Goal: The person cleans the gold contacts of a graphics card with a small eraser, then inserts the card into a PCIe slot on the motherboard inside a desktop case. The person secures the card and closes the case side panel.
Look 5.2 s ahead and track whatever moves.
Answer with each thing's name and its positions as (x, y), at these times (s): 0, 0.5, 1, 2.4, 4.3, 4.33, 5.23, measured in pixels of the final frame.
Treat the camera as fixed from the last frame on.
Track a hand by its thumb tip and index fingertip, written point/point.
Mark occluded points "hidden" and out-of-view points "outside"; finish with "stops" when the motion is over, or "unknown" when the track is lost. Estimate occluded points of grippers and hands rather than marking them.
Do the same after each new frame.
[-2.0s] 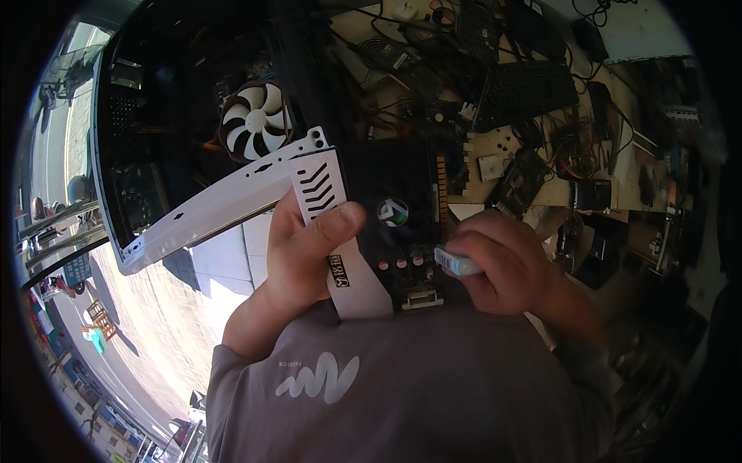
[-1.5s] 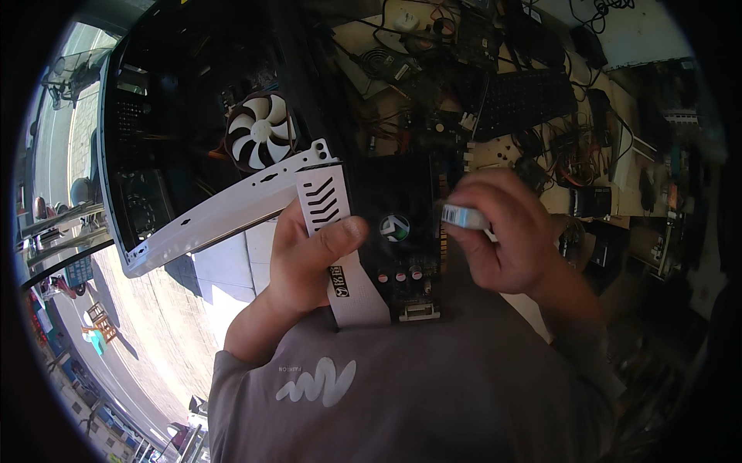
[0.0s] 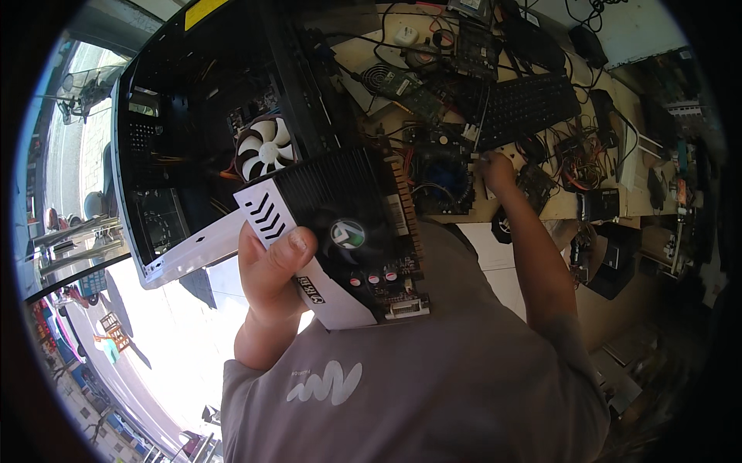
black graphics card with white shroud: (339, 241) (332, 243) (396, 147) (490, 199) (180, 84) (189, 85) (249, 99)
left hand: (291, 235)/(323, 178) (289, 235)/(332, 172) (419, 205)/(372, 128) (419, 182)/(418, 171) (75, 125)/(85, 114) (79, 108)/(90, 102) (213, 120)/(218, 110)
right hand: (484, 160)/(486, 156) (394, 223)/(419, 227) (413, 268)/(453, 146) (521, 203)/(501, 143) (206, 91)/(213, 68) (212, 95)/(221, 76) (278, 89)/(277, 78)

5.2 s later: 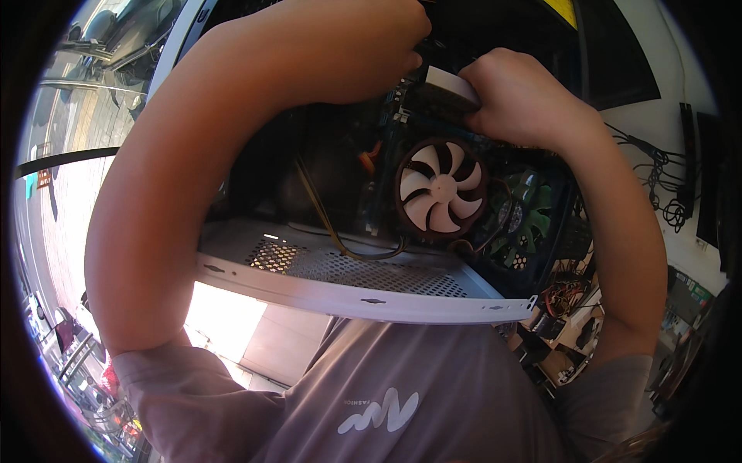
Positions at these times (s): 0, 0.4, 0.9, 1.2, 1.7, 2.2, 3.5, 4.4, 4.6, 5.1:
black graphics card with white shroud: (446, 90) (454, 93) (453, 95) (458, 92) (450, 86) (458, 96) (458, 108) (467, 110) (490, 123) (550, 137)
left hand: (395, 70)/(399, 60) (418, 83)/(418, 73) (411, 92)/(411, 82) (409, 94)/(409, 83) (397, 95)/(397, 85) (397, 96)/(396, 87) (421, 102)/(416, 95) (421, 98)/(417, 90) (419, 100)/(429, 75) (556, 143)/(531, 96)
right hand: (478, 111)/(480, 96) (485, 112)/(485, 103) (481, 116)/(483, 107) (483, 116)/(485, 103) (474, 104)/(470, 100) (486, 115)/(480, 107) (480, 130)/(482, 119) (488, 153)/(497, 124) (581, 107)/(591, 102) (531, 210)/(528, 208)

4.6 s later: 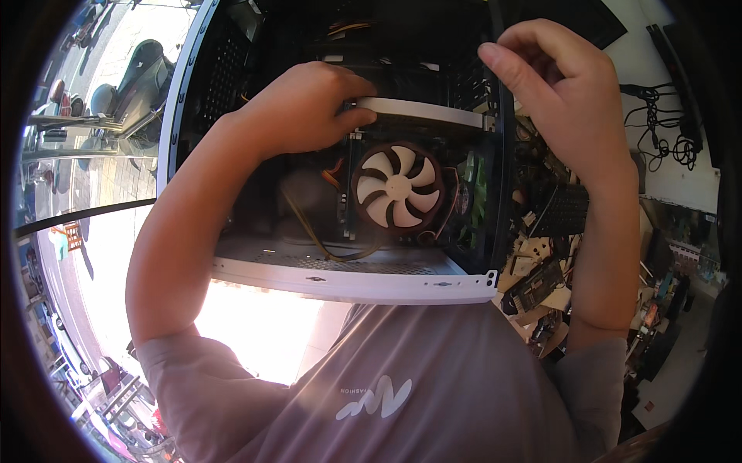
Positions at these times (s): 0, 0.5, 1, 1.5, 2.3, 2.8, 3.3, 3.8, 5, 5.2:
video cable with blue plug: hidden hidden (465, 99) (494, 128) (495, 127) (475, 126) (502, 129) stops
left hand: (361, 115)/(367, 91) (495, 111)/(463, 77) (479, 125)/(453, 99) (477, 130)/(466, 113) (470, 128)/(462, 114) (449, 123)/(443, 112) (456, 127)/(448, 123) (497, 126)/(476, 48) (242, 231)/(232, 214) (243, 234)/(234, 217)
right hand: (489, 65)/(509, 56) (515, 187)/(513, 186) (446, 115)/(452, 84) (472, 145)/(466, 125) (475, 149)/(470, 143) (453, 149)/(451, 137) (636, 67)/(658, 75) (612, 89)/(613, 77) (532, 216)/(533, 176) (530, 222)/(534, 182)

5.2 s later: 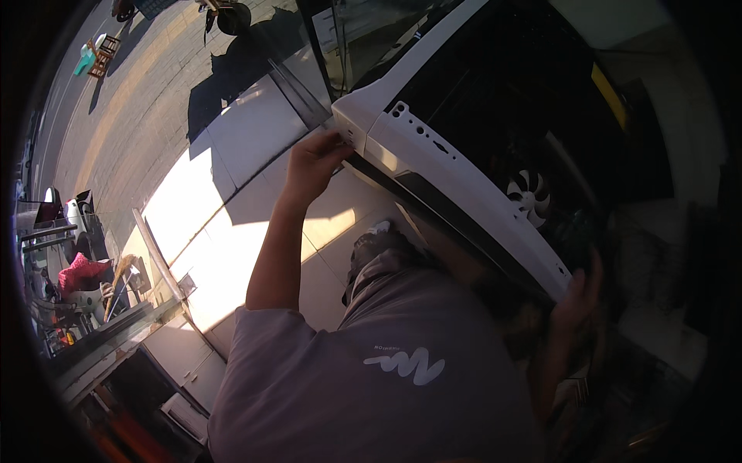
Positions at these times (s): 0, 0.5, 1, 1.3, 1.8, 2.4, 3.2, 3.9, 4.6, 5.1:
left hand: (346, 150)/(348, 131) (325, 147)/(323, 134) (303, 129)/(303, 123) (298, 130)/(296, 126) (488, 130)/(485, 121) (457, 151)/(451, 142) (461, 142)/(460, 143) (453, 126)/(460, 130) (469, 107)/(486, 107) (337, 6)/(334, 5)
right hand: (579, 272)/(590, 248) (567, 279)/(590, 253) (494, 289)/(514, 266) (498, 293)/(505, 281) (538, 305)/(553, 284) (527, 285)/(538, 272) (529, 284)/(541, 271) (527, 284)/(539, 271) (525, 265)/(527, 261) (570, 217)/(572, 211)

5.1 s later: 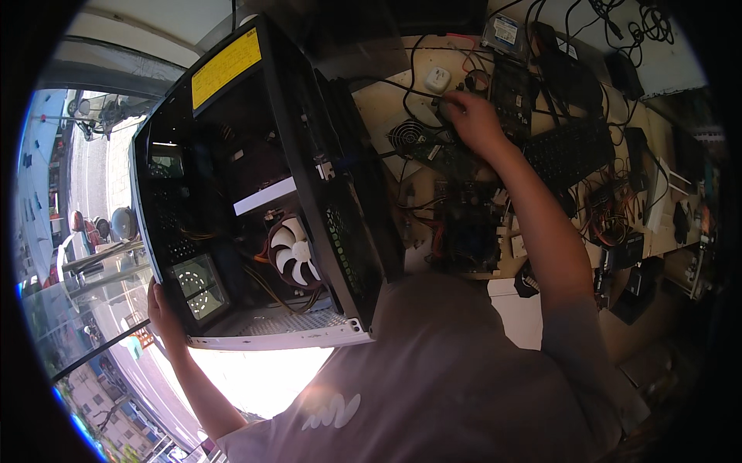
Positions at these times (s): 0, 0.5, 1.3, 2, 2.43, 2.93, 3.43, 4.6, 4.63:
black power cable: (443, 110) (351, 89) (324, 72) (325, 57) hidden hidden hidden hidden hidden
left hand: (154, 287)/(156, 273) (158, 293)/(159, 280) (146, 241)/(155, 242) (140, 258)/(145, 241) (227, 330)/(194, 314) (248, 306)/(237, 297) (247, 313)/(239, 305) (191, 129)/(192, 120) (192, 131)/(193, 121)
right hand: (447, 105)/(445, 95) (364, 90)/(353, 80) (333, 78)/(325, 68) (335, 56)/(323, 31) (382, 278)/(362, 254) (388, 259)/(374, 247) (360, 295)/(359, 276) (244, 409)/(247, 395) (238, 410)/(243, 397)

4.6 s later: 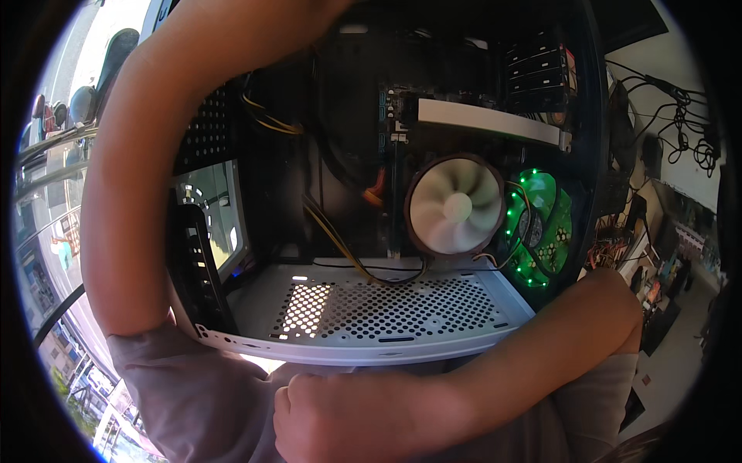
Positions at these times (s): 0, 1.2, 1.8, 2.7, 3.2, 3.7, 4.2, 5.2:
right hand: (319, 450)/(319, 427) (326, 444)/(330, 425) (336, 427)/(334, 409) (343, 414)/(341, 398) (345, 424)/(358, 421) (291, 430)/(303, 419) (291, 433)/(302, 422) (409, 426)/(403, 404)

